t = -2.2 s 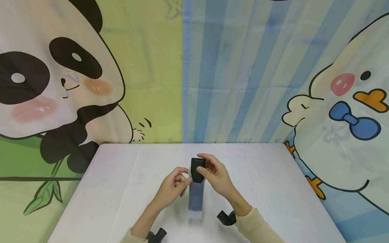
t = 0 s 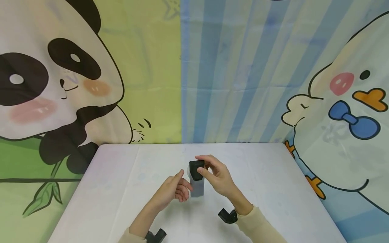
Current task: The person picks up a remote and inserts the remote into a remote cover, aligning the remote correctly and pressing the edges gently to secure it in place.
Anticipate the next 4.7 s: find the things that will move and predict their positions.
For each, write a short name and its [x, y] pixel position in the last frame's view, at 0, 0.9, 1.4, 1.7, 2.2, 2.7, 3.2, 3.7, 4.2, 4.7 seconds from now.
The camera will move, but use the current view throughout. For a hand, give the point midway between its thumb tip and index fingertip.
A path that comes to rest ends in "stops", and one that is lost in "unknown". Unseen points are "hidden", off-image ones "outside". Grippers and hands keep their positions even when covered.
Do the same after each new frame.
black remote control: [197, 177] [192, 176] [196, 174] [198, 176] [198, 173] [195, 171] [198, 171] [204, 175] [205, 184] [204, 186]
translucent remote cover: [197, 186] [193, 169] [196, 168] [199, 170] [198, 167] [195, 165] [198, 167] [204, 169] [204, 178] [202, 180]
left hand: [186, 183] [188, 176] [191, 177] [193, 178] [198, 178] [196, 175] [197, 174] [198, 180] [192, 180] [194, 189]
right hand: [196, 166] [194, 189] [204, 172] [205, 172] [205, 170] [201, 171] [203, 174] [201, 166] [199, 170] [199, 173]

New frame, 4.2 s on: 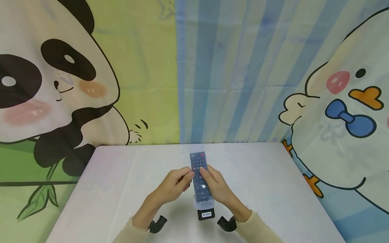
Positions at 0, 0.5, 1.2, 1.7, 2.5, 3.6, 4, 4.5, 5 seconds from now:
black remote control: [202, 184] [201, 187] [203, 189] [193, 193] [187, 190] [202, 184] [202, 184] [204, 183] [197, 188]
translucent remote cover: [201, 179] [199, 180] [201, 184] [191, 188] [187, 184] [201, 179] [201, 180] [202, 178] [196, 183]
left hand: [189, 181] [191, 190] [191, 185] [186, 182] [189, 166] [191, 177] [191, 187] [195, 185] [193, 177]
right hand: [196, 171] [196, 174] [196, 177] [195, 188] [194, 192] [197, 173] [198, 175] [197, 174] [191, 177]

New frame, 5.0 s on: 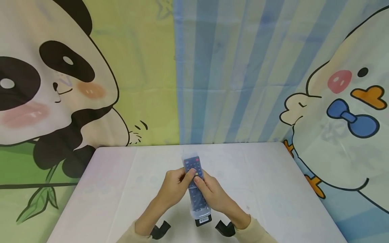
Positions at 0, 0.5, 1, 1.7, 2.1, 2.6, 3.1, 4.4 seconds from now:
black remote control: [197, 190] [188, 192] [182, 188] [189, 187] [197, 182] [198, 184] [199, 183] [186, 196]
translucent remote cover: [196, 185] [188, 188] [181, 183] [189, 183] [197, 179] [198, 181] [198, 181] [186, 192]
left hand: [192, 178] [184, 177] [179, 169] [188, 170] [187, 171] [187, 182] [187, 183] [182, 175]
right hand: [191, 178] [192, 191] [192, 194] [190, 186] [194, 173] [195, 173] [194, 175] [197, 198]

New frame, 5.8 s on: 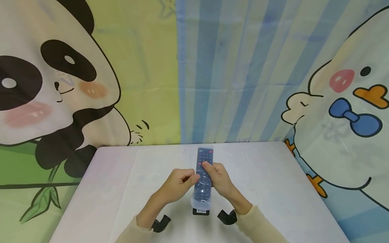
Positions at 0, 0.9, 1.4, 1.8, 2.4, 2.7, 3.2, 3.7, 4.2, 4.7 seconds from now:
black remote control: [203, 181] [201, 180] [192, 181] [191, 182] [186, 179] [187, 178] [192, 182] [200, 183] [202, 183] [204, 182]
translucent remote cover: [203, 178] [201, 178] [192, 178] [190, 180] [186, 177] [187, 176] [192, 181] [200, 181] [202, 181] [204, 181]
left hand: [192, 180] [190, 185] [186, 164] [188, 166] [186, 157] [187, 156] [186, 164] [189, 171] [191, 176] [191, 176]
right hand: [200, 171] [196, 170] [189, 174] [195, 177] [194, 182] [193, 180] [192, 176] [195, 169] [197, 169] [198, 169]

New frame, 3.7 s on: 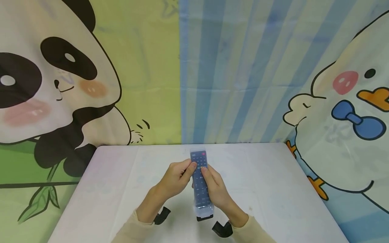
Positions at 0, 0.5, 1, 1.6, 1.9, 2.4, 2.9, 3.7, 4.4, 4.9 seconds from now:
black remote control: [201, 184] [204, 185] [206, 184] [199, 189] [194, 192] [190, 191] [194, 198] [194, 194] [190, 203] [187, 203]
translucent remote cover: [201, 182] [204, 183] [206, 183] [199, 188] [193, 190] [190, 189] [194, 197] [194, 192] [190, 202] [187, 202]
left hand: [190, 172] [193, 178] [192, 178] [188, 179] [185, 175] [188, 169] [187, 179] [190, 174] [192, 184] [192, 183]
right hand: [196, 170] [199, 170] [200, 170] [194, 180] [198, 187] [201, 194] [201, 180] [199, 181] [195, 187] [193, 188]

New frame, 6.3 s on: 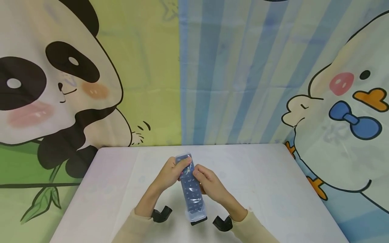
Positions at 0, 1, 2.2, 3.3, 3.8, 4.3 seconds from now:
black remote control: [191, 188] [201, 183] [193, 185] [188, 178] [193, 184] [202, 183]
translucent remote cover: [191, 187] [201, 181] [193, 185] [188, 177] [193, 184] [202, 183]
left hand: [186, 169] [192, 184] [184, 168] [189, 169] [194, 177] [190, 181]
right hand: [190, 177] [196, 165] [194, 176] [197, 177] [192, 177] [198, 171]

